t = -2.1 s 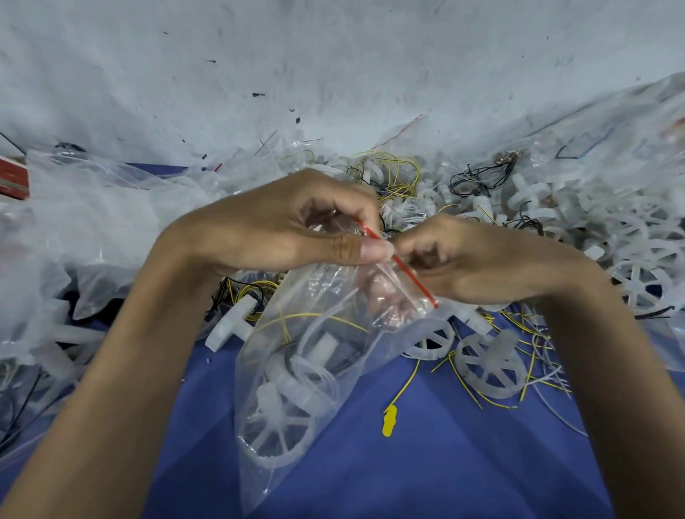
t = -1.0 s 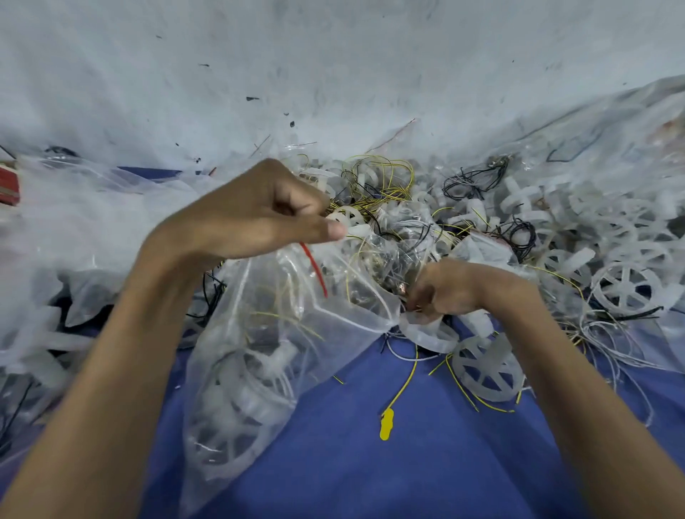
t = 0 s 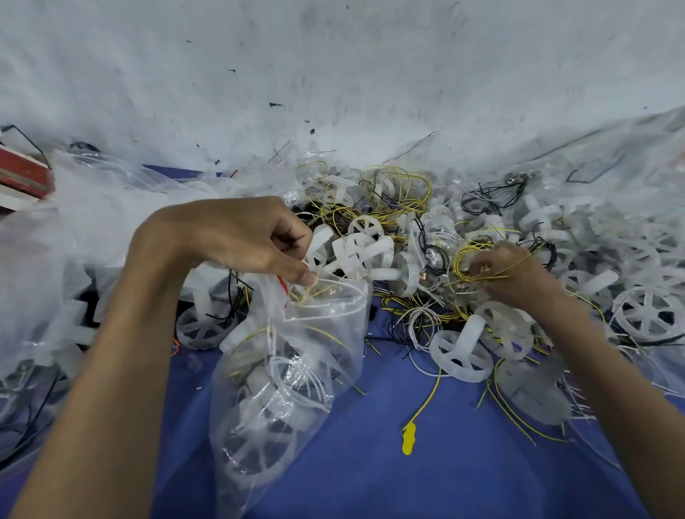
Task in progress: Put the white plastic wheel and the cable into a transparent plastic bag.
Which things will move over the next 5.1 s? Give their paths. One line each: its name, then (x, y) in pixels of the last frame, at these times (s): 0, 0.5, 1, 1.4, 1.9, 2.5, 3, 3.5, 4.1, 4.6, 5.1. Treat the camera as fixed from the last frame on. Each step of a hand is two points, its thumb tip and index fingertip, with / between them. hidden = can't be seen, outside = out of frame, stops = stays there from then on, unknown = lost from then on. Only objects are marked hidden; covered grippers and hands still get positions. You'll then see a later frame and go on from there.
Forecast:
clear zip bag filled with wheels and cables: (287, 380) (285, 383) (284, 384) (290, 372) (294, 375) (300, 376) (303, 380) stops
small zip bag of metal parts: hidden hidden hidden (463, 288) (465, 285) (452, 292) (445, 293) (464, 249) (447, 243) (393, 221) (408, 243)
coiled yellow cable: (476, 262) (478, 267) (451, 276) (434, 282) (443, 280) (437, 290) (404, 338) stops
left hand: (319, 281)/(275, 260) (321, 286)/(283, 267) (301, 306)/(302, 300) (318, 289)/(334, 278) (331, 290)/(343, 284) (343, 294)/(354, 289) (349, 295)/(359, 290) (348, 295)/(359, 291) (348, 286)/(363, 285) (394, 237)/(372, 284) (378, 266)/(362, 275)
right hand: (477, 280)/(471, 278) (490, 282)/(465, 280) (425, 291)/(409, 291) (463, 288)/(479, 270) (463, 237)/(467, 267) (451, 289)/(462, 290) (435, 310)/(454, 306) (468, 240)/(455, 199) (446, 244)/(433, 196) (377, 242)/(386, 186) (373, 249)/(391, 273)

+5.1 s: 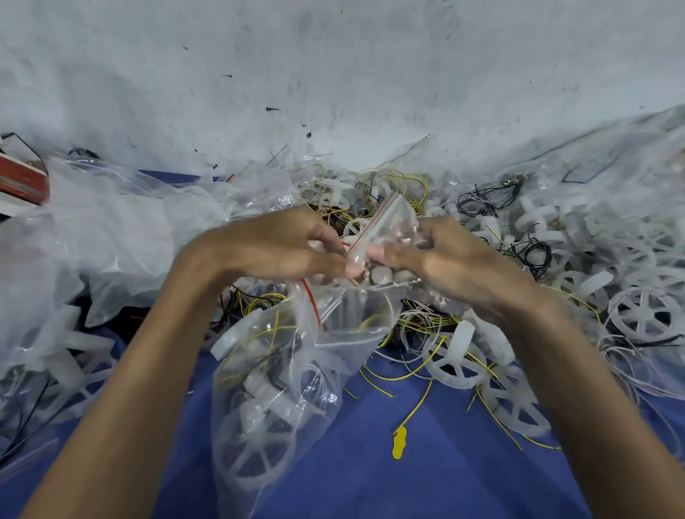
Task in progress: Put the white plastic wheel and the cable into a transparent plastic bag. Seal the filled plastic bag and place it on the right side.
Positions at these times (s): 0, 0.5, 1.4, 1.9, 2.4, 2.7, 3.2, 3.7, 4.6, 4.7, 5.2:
clear zip bag filled with wheels and cables: (291, 385) (288, 378) (281, 374) (296, 369) (371, 297) (381, 323) (379, 294) (376, 298) stops
small zip bag of metal parts: (387, 244) (397, 229) (339, 286) (336, 309) (413, 287) (389, 304) (376, 320) (380, 312) (378, 315) (378, 318) (378, 321)
left hand: (365, 268)/(350, 277) (333, 249)/(340, 265) (316, 234)/(315, 259) (351, 248)/(345, 255) (331, 157)/(346, 190) (338, 245)/(326, 259) (325, 190)/(320, 194) (318, 214)/(316, 215) (328, 211)/(330, 213) (325, 210)/(325, 211) (342, 212)/(342, 208)
right hand: (358, 250)/(378, 275) (373, 240)/(376, 228) (317, 282)/(300, 286) (358, 250)/(311, 297) (436, 218)/(437, 232) (427, 268)/(433, 276) (444, 207)/(455, 196) (440, 221)/(443, 222) (435, 221)/(438, 230) (438, 220)/(441, 229) (435, 219)/(436, 221)

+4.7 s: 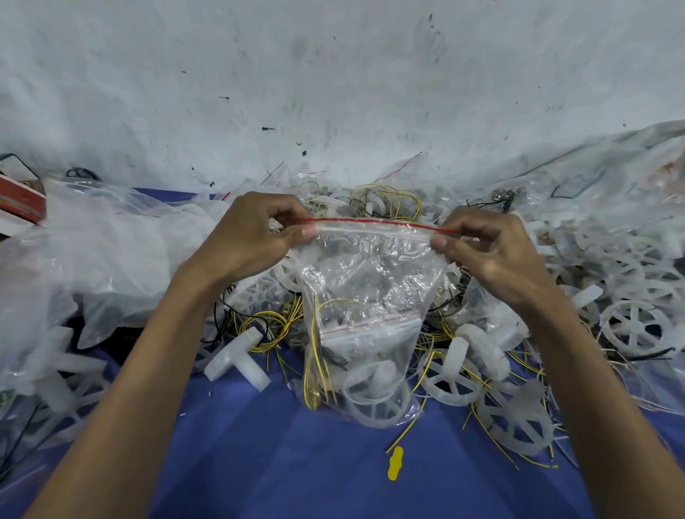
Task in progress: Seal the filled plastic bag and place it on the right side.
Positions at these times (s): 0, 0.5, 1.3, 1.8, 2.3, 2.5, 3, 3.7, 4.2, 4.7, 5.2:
clear zip bag filled with wheels and cables: (366, 319) (366, 320) (369, 328) (371, 336) (373, 334) (372, 335) (374, 328) (373, 328) (370, 327) stops
left hand: (318, 230)/(318, 231) (334, 232)/(334, 228) (354, 245)/(349, 243) (376, 258)/(370, 254) (374, 242)/(371, 239) (376, 248)/(375, 240) (379, 241)/(378, 231) (352, 236)/(365, 222) (343, 235)/(351, 226) (343, 231)/(345, 224) (327, 236)/(346, 234)
right hand: (428, 239)/(430, 248) (424, 238)/(425, 241) (397, 254)/(401, 250) (379, 261)/(384, 258) (378, 252)/(380, 247) (385, 249)/(386, 246) (392, 241)/(390, 239) (405, 235)/(404, 232) (409, 233)/(404, 237) (412, 235)/(413, 237) (423, 238)/(421, 231)

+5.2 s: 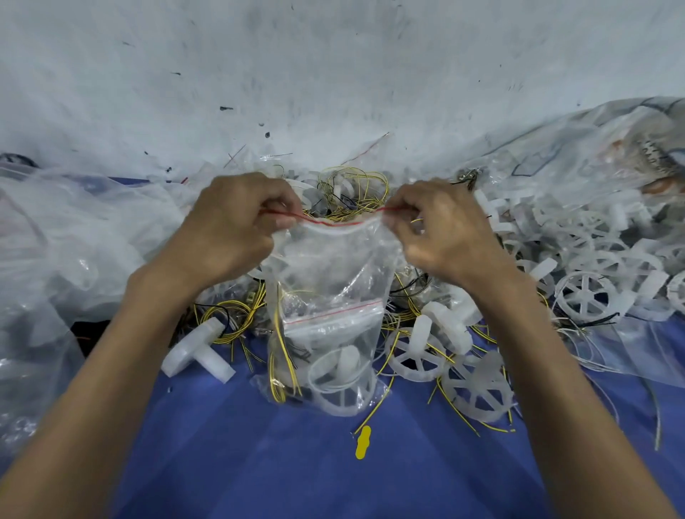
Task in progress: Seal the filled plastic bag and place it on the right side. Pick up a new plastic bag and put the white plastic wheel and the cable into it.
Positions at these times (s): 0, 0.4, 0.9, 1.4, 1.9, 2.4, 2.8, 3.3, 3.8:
clear zip bag filled with wheels and cables: (330, 310) (334, 317) (331, 309) (320, 294) (468, 294) (591, 283) (578, 289) stops
small zip bag of metal parts: (333, 326) (339, 334) (337, 343) (304, 343) hidden hidden hidden hidden hidden
clear zip bag with red strip: hidden hidden hidden hidden hidden hidden hidden (99, 249) (115, 262)
left hand: (284, 218)/(303, 214) (332, 225)/(318, 230) (311, 217)/(303, 222) (304, 195)/(303, 204) (313, 204)/(313, 201) (285, 248)/(279, 251) (229, 248)/(202, 236) (219, 246)/(207, 254) (150, 283)/(151, 274)
right hand: (384, 216)/(382, 210) (330, 226)/(350, 247) (382, 221)/(394, 241) (407, 276)/(425, 231) (488, 234)/(477, 251) (551, 262)/(591, 248) (530, 272)/(574, 249) (533, 259)/(562, 250) (520, 264)/(532, 250)

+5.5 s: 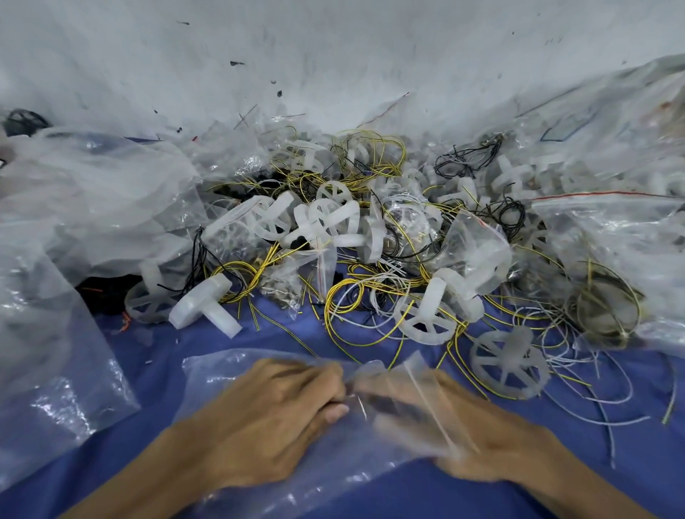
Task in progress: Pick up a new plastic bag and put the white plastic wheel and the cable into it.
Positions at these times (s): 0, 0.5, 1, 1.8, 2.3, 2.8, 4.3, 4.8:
clear zip bag with red strip: (332, 428) (355, 440) (397, 429) (385, 426) (360, 429) (338, 428) hidden hidden
translucent white spoked wheel: (510, 363) (510, 363) (506, 367) (486, 420) (442, 421) (413, 419) hidden hidden
left hand: (349, 390)/(333, 401) (353, 409)/(343, 420) (339, 427)/(315, 431) (358, 447)/(347, 446) (377, 446)/(377, 392) (414, 432)/(422, 394) unknown

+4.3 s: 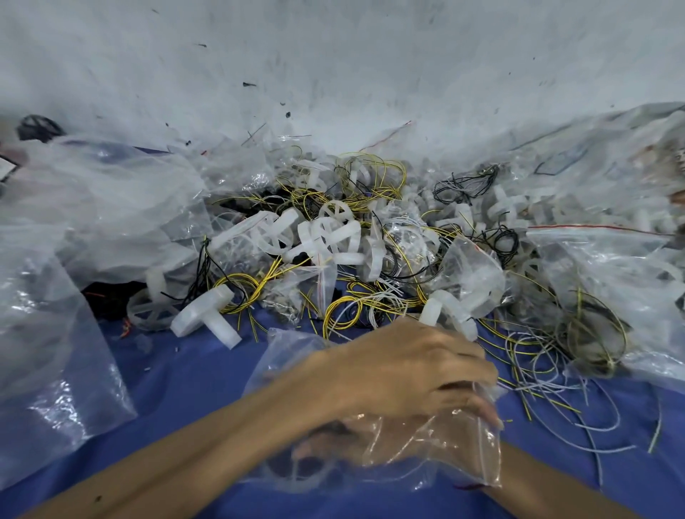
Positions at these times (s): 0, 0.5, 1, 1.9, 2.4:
white spoked wheel with stem: (430, 316) (430, 316) (430, 316) (422, 335) (427, 280)

